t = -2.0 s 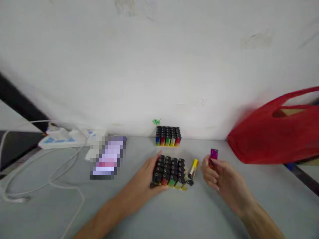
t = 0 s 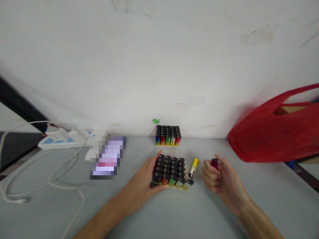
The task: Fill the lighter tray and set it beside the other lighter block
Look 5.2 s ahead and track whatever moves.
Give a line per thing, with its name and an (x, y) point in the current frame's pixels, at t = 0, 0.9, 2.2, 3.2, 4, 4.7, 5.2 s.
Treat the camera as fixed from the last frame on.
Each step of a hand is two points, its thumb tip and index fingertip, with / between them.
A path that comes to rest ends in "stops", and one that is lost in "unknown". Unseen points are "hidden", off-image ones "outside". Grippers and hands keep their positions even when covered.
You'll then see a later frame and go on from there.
purple lighter: (215, 163) (214, 163) (190, 169) (190, 176) stops
yellow lighter: (194, 167) (194, 167) (194, 167) (194, 167) (197, 171) (206, 158) (205, 158)
right hand: (210, 154)/(217, 174) (208, 158)/(217, 174) (190, 169)/(188, 166) (193, 170)/(186, 177) (199, 175)/(193, 173) (203, 162)/(201, 164) (201, 160)/(195, 163)

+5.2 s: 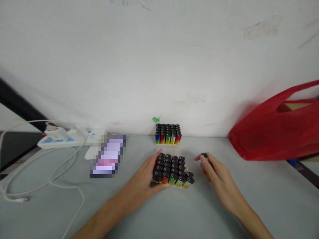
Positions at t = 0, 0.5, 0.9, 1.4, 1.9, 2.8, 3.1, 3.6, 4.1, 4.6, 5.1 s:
yellow lighter: (205, 157) (211, 163) (205, 166) (210, 166) (211, 164) (212, 164) (211, 164) (207, 168) (193, 165) (190, 168) (190, 170)
right hand: (201, 158)/(196, 161) (207, 153)/(215, 176) (203, 154)/(202, 174) (204, 161)/(212, 176) (205, 156)/(212, 176) (206, 160)/(214, 174) (205, 157)/(212, 174) (203, 154)/(197, 162) (196, 161)/(192, 158) (190, 166)/(185, 165) (192, 167)/(184, 166)

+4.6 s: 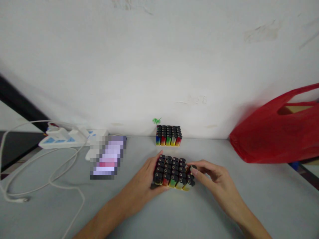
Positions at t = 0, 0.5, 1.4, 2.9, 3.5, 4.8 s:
left hand: (167, 185)/(164, 152) (167, 186)/(164, 152) (167, 185)/(164, 152) (167, 184)/(163, 150) (162, 175)/(155, 144) (165, 177)/(162, 151)
right hand: (191, 168)/(186, 167) (193, 169)/(185, 168) (193, 167)/(188, 174) (186, 188)/(184, 175) (196, 193)/(190, 175) (183, 191)/(187, 189)

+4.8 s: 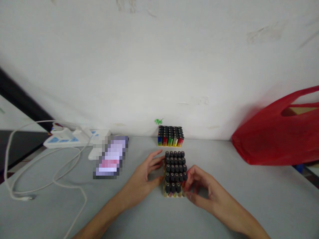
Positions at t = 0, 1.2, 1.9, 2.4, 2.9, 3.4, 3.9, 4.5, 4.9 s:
left hand: (167, 178)/(164, 152) (173, 193)/(179, 160) (173, 192)/(179, 159) (172, 194)/(180, 162) (165, 199)/(178, 172) (161, 199)/(175, 178) (170, 201)/(181, 167) (170, 198)/(167, 151) (170, 197)/(167, 150)
right hand: (185, 192)/(190, 190) (188, 184)/(180, 159) (190, 183)/(181, 159) (191, 183)/(182, 162) (195, 186)/(183, 174) (196, 187)/(183, 174) (193, 188)/(180, 168) (181, 196)/(187, 154) (179, 199)/(187, 155)

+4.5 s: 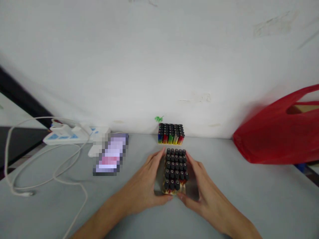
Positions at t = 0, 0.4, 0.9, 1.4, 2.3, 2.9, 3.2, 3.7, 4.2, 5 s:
tray of colorful lighters: (175, 171) (175, 171) (175, 172) (175, 168) (175, 167) (185, 163) (200, 154) (202, 140) (196, 136) (193, 136)
left hand: (170, 195)/(167, 148) (169, 194)/(167, 148) (166, 193)/(168, 150) (168, 191)/(167, 149) (167, 182)/(164, 147) (164, 175)/(165, 152) (164, 176)/(163, 152) (164, 176)/(163, 151) (164, 175)/(162, 151) (160, 168)/(159, 148)
right hand: (180, 194)/(187, 152) (179, 196)/(187, 152) (180, 194)/(184, 155) (191, 181)/(191, 162) (180, 189)/(183, 157) (195, 179)/(195, 154) (207, 169)/(209, 148) (206, 148)/(209, 137) (193, 145)/(203, 138) (198, 147)/(207, 134)

